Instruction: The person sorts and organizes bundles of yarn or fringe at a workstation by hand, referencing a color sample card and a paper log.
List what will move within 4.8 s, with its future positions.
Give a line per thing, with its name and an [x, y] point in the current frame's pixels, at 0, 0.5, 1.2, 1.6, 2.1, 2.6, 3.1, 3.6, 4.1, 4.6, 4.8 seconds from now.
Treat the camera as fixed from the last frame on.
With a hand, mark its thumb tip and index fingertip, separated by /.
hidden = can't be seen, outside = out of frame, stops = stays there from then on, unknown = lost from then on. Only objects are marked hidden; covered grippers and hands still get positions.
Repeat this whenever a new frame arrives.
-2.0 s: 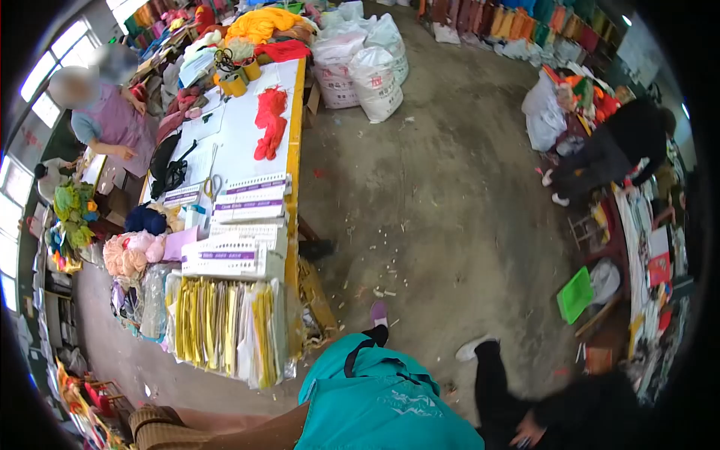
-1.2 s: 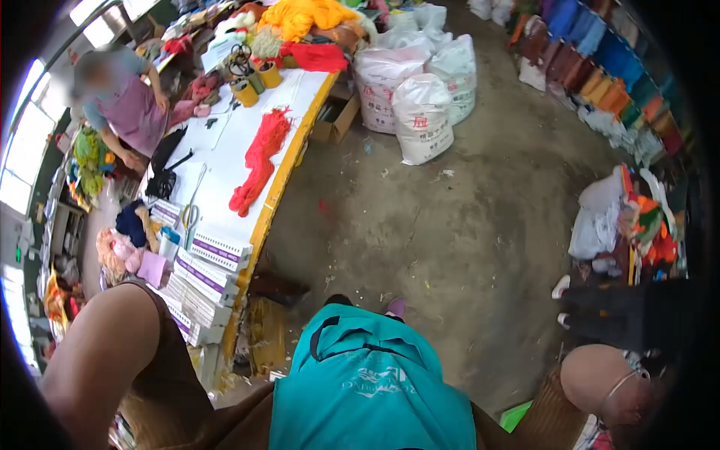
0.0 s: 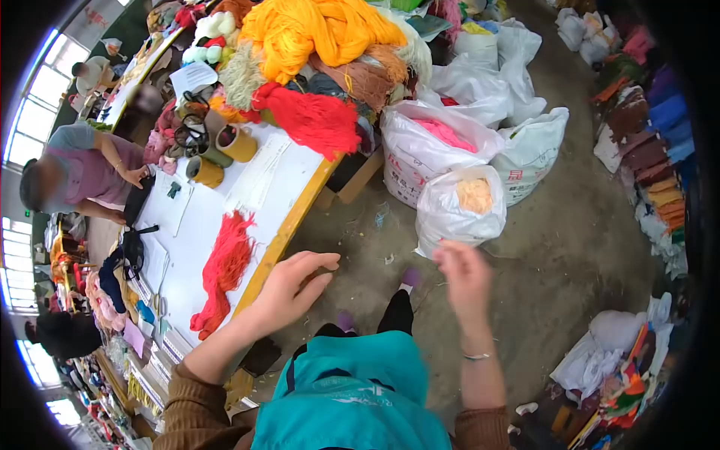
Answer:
stack of teal thread cards: hidden hidden hidden hidden hidden hidden hidden [372, 208] [348, 183] [286, 200] [281, 202]
left hand: [326, 281]/[336, 260] [348, 191]/[344, 188] [355, 213]/[357, 213] [347, 201]/[347, 203] [350, 194]/[349, 196] [355, 208]/[349, 206] [357, 203]/[354, 199] [355, 228]/[356, 226] [342, 197]/[328, 202] [262, 227]/[272, 231] [252, 225]/[261, 226]
right hand: [449, 254]/[443, 247] [389, 229]/[388, 229] [360, 203]/[370, 203] [361, 211]/[371, 202] [361, 209]/[369, 206] [373, 225]/[376, 219] [378, 232]/[378, 229] [383, 213]/[379, 213] [355, 196]/[351, 187] [285, 215]/[286, 214] [279, 200]/[281, 201]

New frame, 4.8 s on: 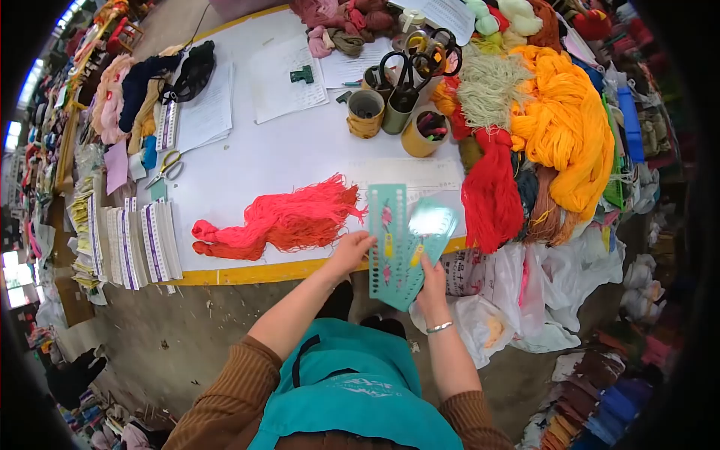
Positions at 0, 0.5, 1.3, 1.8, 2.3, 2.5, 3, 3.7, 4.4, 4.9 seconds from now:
stack of teal thread cards: [420, 254] [435, 246] [426, 243] [423, 237] [410, 239] [406, 237] [421, 234] stops
stack of teal thread cards: [387, 241] [369, 210] [369, 210] [379, 218] [366, 211] [366, 211] [369, 219] [376, 217] [371, 215] [368, 207]
left hand: [373, 238]/[376, 244] [428, 332]/[441, 341] [410, 246]/[401, 250] [362, 218]/[365, 221] [394, 233]/[385, 240] [389, 231]/[384, 235] [355, 213]/[354, 214] [374, 216]/[359, 214] [373, 218]/[360, 212] [397, 232]/[390, 238]
right hand: [422, 255]/[417, 249] [441, 246]/[435, 242] [432, 245]/[425, 242] [430, 237]/[423, 236] [419, 236]/[410, 236] [418, 234]/[407, 235] [434, 230]/[421, 232] [428, 233]/[423, 231] stops

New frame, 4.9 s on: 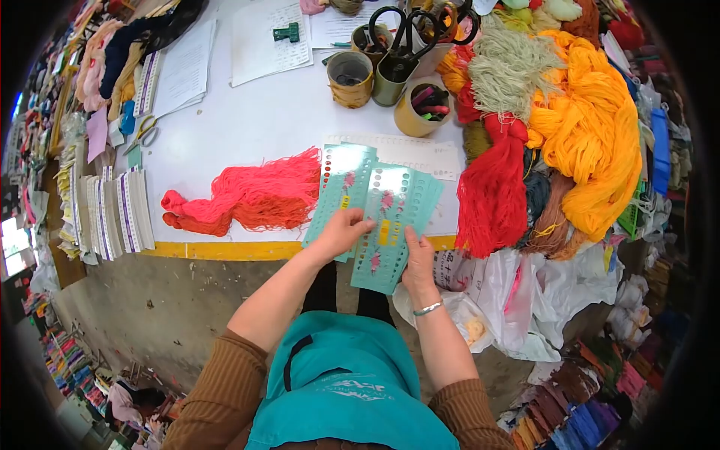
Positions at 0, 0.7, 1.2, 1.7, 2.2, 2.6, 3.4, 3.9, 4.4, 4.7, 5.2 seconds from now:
stack of teal thread cards: [403, 229] [412, 223] [394, 230] [403, 231] [391, 229] [407, 232] [404, 232] [374, 225] [384, 232] [408, 307] [401, 243]
stack of teal thread cards: [341, 193] [341, 193] [341, 193] [352, 206] [338, 192] [346, 203] [344, 198] [345, 200] [352, 214] [331, 217] [318, 219]
left hand: [373, 224]/[364, 229] [367, 220]/[362, 223] [376, 225]/[364, 228] [339, 196]/[339, 199] [375, 230]/[362, 233] [346, 206]/[343, 211] [361, 220]/[353, 226] [333, 197]/[318, 185] [350, 218]/[347, 196] [321, 214]/[320, 197] [318, 217]/[317, 201]
right hand: [408, 228]/[400, 225] [409, 227]/[402, 223] [403, 228]/[396, 225] [417, 228]/[408, 228] [403, 232]/[396, 227] [417, 231]/[411, 227] [408, 232]/[404, 226] [384, 218]/[376, 212] [396, 230]/[387, 222] [419, 302]/[415, 296] [414, 236]/[409, 235]

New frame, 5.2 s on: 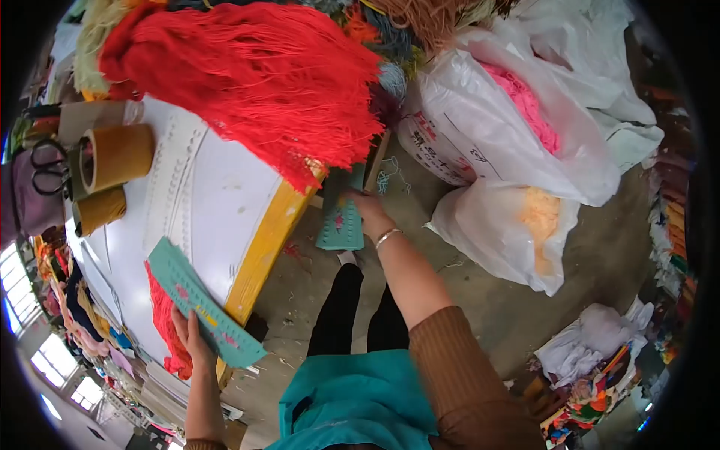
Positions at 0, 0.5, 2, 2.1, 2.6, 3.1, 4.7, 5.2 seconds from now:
stack of teal thread cards: [205, 306] [201, 311] outside outside outside outside [132, 414] [96, 374]
left hand: [190, 312]/[184, 298] [191, 317]/[182, 304] outside/[215, 437] outside/[212, 449] outside outside [134, 417]/[132, 414] [96, 377]/[95, 374]
right hand: [345, 189]/[343, 193] [338, 160]/[335, 160] outside/[232, 448] outside/[225, 449] outside outside [134, 419]/[134, 416] [112, 348]/[112, 347]

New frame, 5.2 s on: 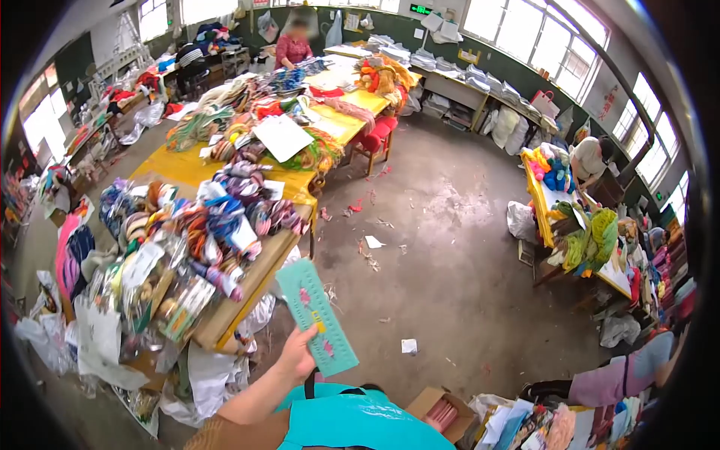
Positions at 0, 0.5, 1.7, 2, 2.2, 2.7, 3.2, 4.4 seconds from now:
stack of teal thread cards: [316, 318] [397, 194] [333, 131] [338, 119] stops
red cushioned stool: [376, 136] [376, 136] [376, 136] [376, 136] [391, 132] [391, 129] [399, 137] [389, 116]
left hand: [316, 327]/[319, 316] [399, 189]/[399, 188] [334, 129]/[327, 130] [356, 105]/[351, 99] [371, 105]/[365, 100] [373, 107]/[366, 102] [372, 106]/[365, 101] [342, 122]/[335, 125]
right hand: [420, 419]/[421, 419] [454, 307]/[454, 310] [432, 152]/[433, 152] [395, 129]/[397, 132] [384, 134]/[384, 140] [384, 133]/[380, 137] [411, 139]/[408, 144] [343, 105]/[341, 97]

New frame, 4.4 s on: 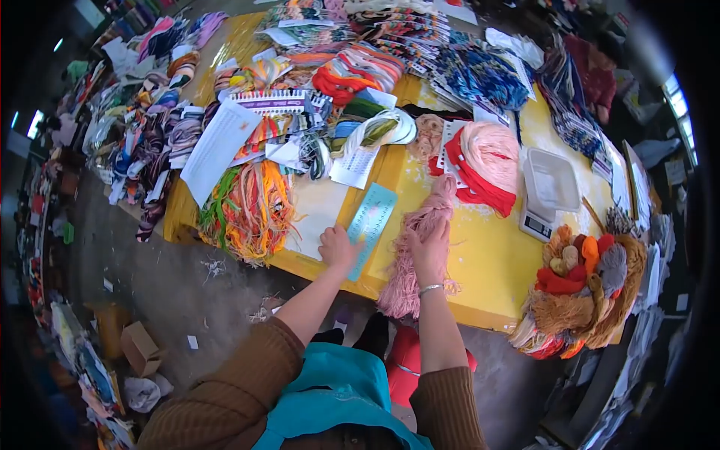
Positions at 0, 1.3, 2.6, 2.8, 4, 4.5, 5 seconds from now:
stack of teal thread cards: [368, 229] [436, 256] [448, 251] stops
dusty pink yarn bundle: [420, 242] [517, 299] stops
white paper log sheet: [219, 148] [219, 148] [214, 144] [216, 143] [463, 240] stops
left hand: [361, 245]/[340, 231] [412, 267]/[403, 250] [243, 172]/[230, 155] [249, 170]/[233, 147] [273, 218]/[288, 192] [253, 191]/[257, 167] [418, 195]/[396, 169]
right hand: [415, 233]/[448, 219] [438, 274]/[452, 251] [431, 310]/[451, 299] [415, 292]/[429, 282] [374, 170]/[407, 142] [356, 136]/[369, 112] [495, 167]/[516, 159]

